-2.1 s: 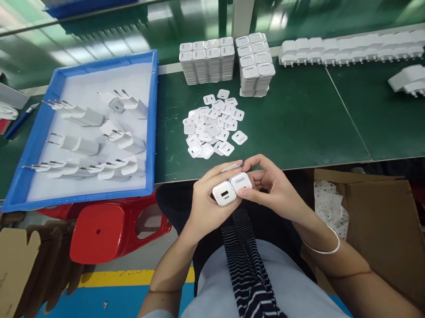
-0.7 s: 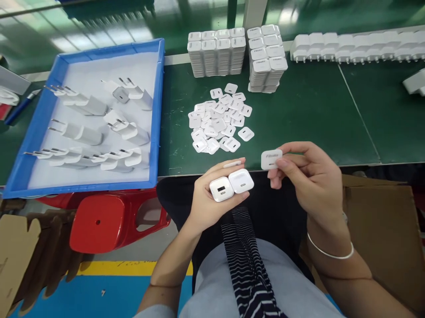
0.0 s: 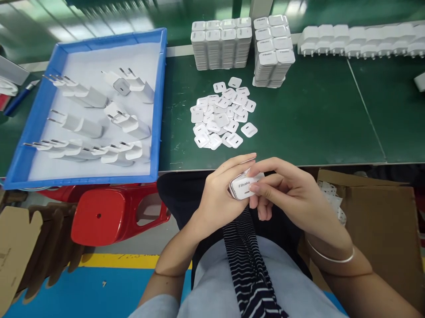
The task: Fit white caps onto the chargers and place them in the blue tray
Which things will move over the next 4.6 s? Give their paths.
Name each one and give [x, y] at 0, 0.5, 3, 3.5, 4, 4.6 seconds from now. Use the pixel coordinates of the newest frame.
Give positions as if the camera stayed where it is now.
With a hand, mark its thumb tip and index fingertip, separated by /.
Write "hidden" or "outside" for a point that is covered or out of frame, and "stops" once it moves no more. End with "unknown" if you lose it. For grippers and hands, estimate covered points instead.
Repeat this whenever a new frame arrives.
pair of white chargers: [243, 186] [244, 186] hidden hidden hidden [76, 67]
pair of white chargers: [420, 82] [420, 82] [420, 82] outside [411, 80] [275, 147]
left hand: [257, 185]/[263, 167] [255, 183]/[262, 173] [105, 0]/outside unknown
right hand: [249, 183]/[247, 180] [245, 183]/[246, 179] [323, 157]/[309, 153] outside [392, 85]/outside [272, 170]/[308, 137]

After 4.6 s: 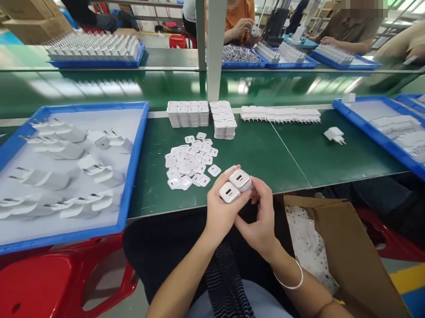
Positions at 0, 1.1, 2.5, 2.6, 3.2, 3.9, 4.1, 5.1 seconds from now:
pair of white chargers: [235, 186] [219, 206] [225, 207] [226, 207] [227, 207] [227, 203] [223, 201] [185, 217]
white charger cap: hidden [247, 188] [237, 208] [238, 207] [238, 208] [236, 205] [230, 202] [194, 207]
left hand: [253, 192]/[242, 169] [238, 227]/[239, 199] [232, 217]/[242, 199] [231, 217]/[242, 198] [232, 217]/[243, 199] [233, 213]/[242, 196] [232, 211]/[237, 194] [206, 220]/[197, 195]
right hand: [237, 206]/[251, 179] [248, 188]/[248, 188] [237, 211]/[237, 200] [237, 212]/[240, 197] [237, 211]/[247, 197] [234, 204]/[248, 197] [230, 201]/[242, 194] [219, 172]/[222, 169]

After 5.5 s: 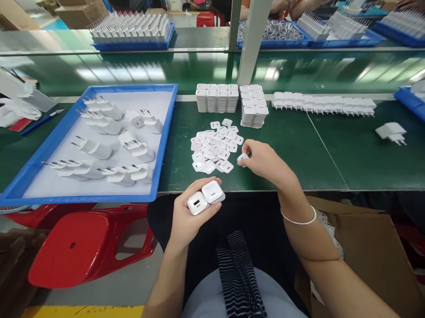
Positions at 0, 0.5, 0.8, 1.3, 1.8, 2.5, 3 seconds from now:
pair of white chargers: [205, 198] [235, 194] [233, 197] [235, 190] [238, 191] [242, 191] [242, 193]
white charger cap: [212, 192] [243, 189] [241, 193] [241, 180] [244, 182] [249, 184] [249, 187]
white charger cap: [242, 160] [245, 169] [246, 173] [246, 185] [234, 191] [234, 192] [236, 194]
left hand: [222, 204]/[217, 181] [253, 204]/[248, 179] [237, 200]/[249, 184] [242, 194]/[244, 171] [248, 194]/[247, 172] [251, 194]/[241, 159] [251, 195]/[244, 164]
right hand: [240, 161]/[245, 158] [242, 168]/[249, 173] [246, 176]/[244, 170] [250, 188]/[249, 177] [239, 195]/[237, 188] [237, 195]/[244, 183] [237, 195]/[249, 182]

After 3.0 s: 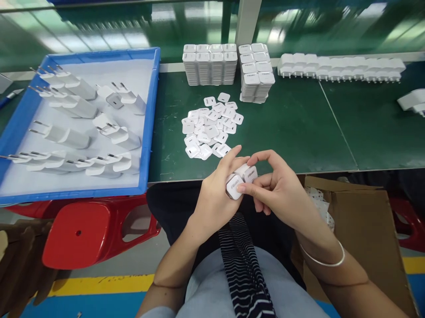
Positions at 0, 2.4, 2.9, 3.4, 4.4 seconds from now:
pair of white chargers: [242, 181] hidden hidden hidden outside
pair of white chargers: [412, 101] hidden hidden [406, 96] [236, 170]
right hand: [236, 185]/[249, 168] [388, 56]/[393, 57] [388, 57]/[393, 57] [384, 98]/[404, 85] [258, 182]/[261, 168]

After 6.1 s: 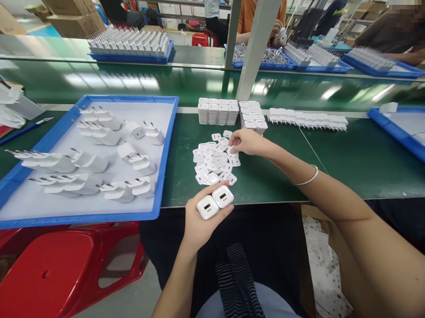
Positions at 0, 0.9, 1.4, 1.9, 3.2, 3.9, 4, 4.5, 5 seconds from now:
pair of white chargers: [215, 202] [216, 201] [217, 201] [218, 200] [234, 204] [235, 205] [235, 205] [229, 202] [231, 209]
white charger cap: hidden [238, 163] [239, 164] [243, 164] [248, 197] [242, 197] [242, 197] [236, 194] [240, 206]
left hand: [234, 206]/[227, 185] [235, 206]/[228, 185] [235, 206]/[228, 185] [236, 204]/[229, 184] [243, 201]/[241, 182] [244, 203]/[241, 185] [245, 204]/[241, 185] [243, 201]/[237, 182] [251, 220]/[245, 194]
right hand: [231, 154]/[230, 148] [239, 167]/[235, 160] [243, 169]/[237, 162] [245, 168]/[244, 162] [245, 202]/[242, 186] [239, 205]/[242, 186] [239, 205]/[243, 186] [233, 200]/[238, 181] [241, 192]/[241, 187]

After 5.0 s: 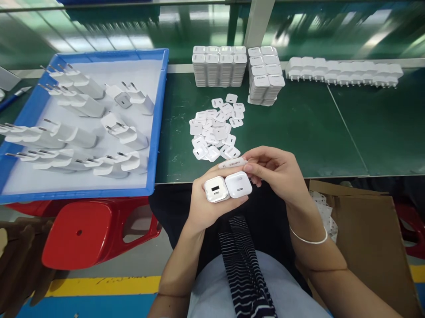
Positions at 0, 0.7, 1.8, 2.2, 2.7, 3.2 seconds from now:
pair of white chargers: [227, 187] [221, 178] [235, 187] [236, 185] [240, 185] [235, 186]
white charger cap: [238, 184] [231, 175] [243, 176] [248, 176] [249, 177] [246, 180]
white charger cap: [232, 163] [255, 148] [237, 190] [235, 189] [237, 191] [227, 191]
left hand: [250, 199]/[245, 171] [248, 191]/[238, 163] [249, 182]/[253, 163] [248, 183]/[254, 165] [249, 185]/[256, 168] [254, 189]/[253, 166]
right hand: [240, 169]/[241, 163] [260, 153]/[257, 154] [243, 192]/[234, 181] [240, 189]/[242, 176] [239, 191]/[246, 180] [256, 183]/[256, 175]

